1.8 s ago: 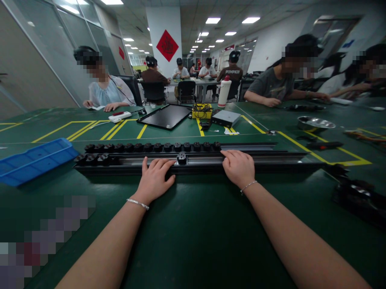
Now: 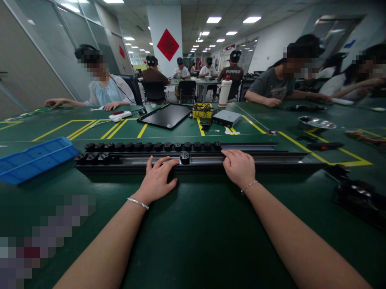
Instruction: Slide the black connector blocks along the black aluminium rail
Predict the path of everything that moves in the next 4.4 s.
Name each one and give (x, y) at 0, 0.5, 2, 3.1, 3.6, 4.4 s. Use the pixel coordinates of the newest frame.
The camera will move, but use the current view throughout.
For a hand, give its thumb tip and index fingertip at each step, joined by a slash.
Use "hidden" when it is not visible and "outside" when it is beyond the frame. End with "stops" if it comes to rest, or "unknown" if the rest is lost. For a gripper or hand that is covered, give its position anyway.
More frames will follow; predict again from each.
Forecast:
right hand: (227, 157)/(222, 152) (221, 160)/(216, 153) (200, 176)/(192, 163) (202, 175)/(195, 163) stops

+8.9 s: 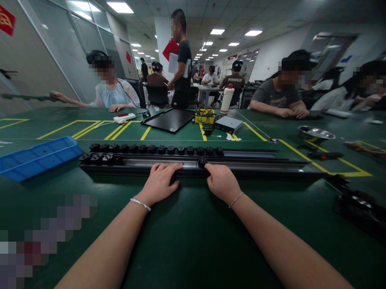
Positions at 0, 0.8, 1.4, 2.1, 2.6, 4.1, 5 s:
right hand: (211, 175)/(204, 169) (214, 173)/(208, 170) (214, 173)/(210, 170) (215, 173)/(210, 170) (213, 172)/(210, 170) (215, 170)/(213, 171) (214, 170)/(214, 172)

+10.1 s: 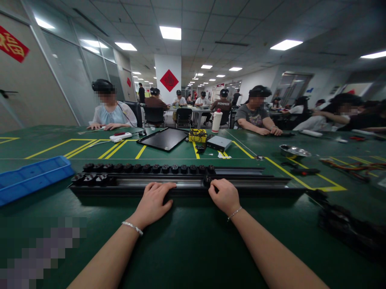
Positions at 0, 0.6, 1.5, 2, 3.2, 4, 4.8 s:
right hand: (213, 186)/(211, 190) (214, 186)/(213, 190) (214, 186)/(213, 189) (215, 185)/(213, 190) (218, 193)/(213, 187) (219, 191)/(214, 188) (220, 191)/(216, 188)

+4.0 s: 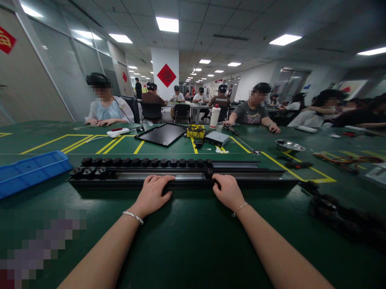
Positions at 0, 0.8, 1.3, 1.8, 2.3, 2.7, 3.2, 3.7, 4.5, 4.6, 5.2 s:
black connector block: (209, 173) (210, 173) (211, 173) (211, 173) (212, 173) (212, 173) (214, 173) (217, 173) stops
right hand: (216, 183)/(211, 180) (217, 183)/(213, 180) (218, 183)/(213, 181) (219, 182)/(214, 181) (221, 182)/(215, 180) (222, 182)/(215, 180) (224, 182)/(218, 180) (226, 181)/(220, 180) (228, 179)/(222, 179) stops

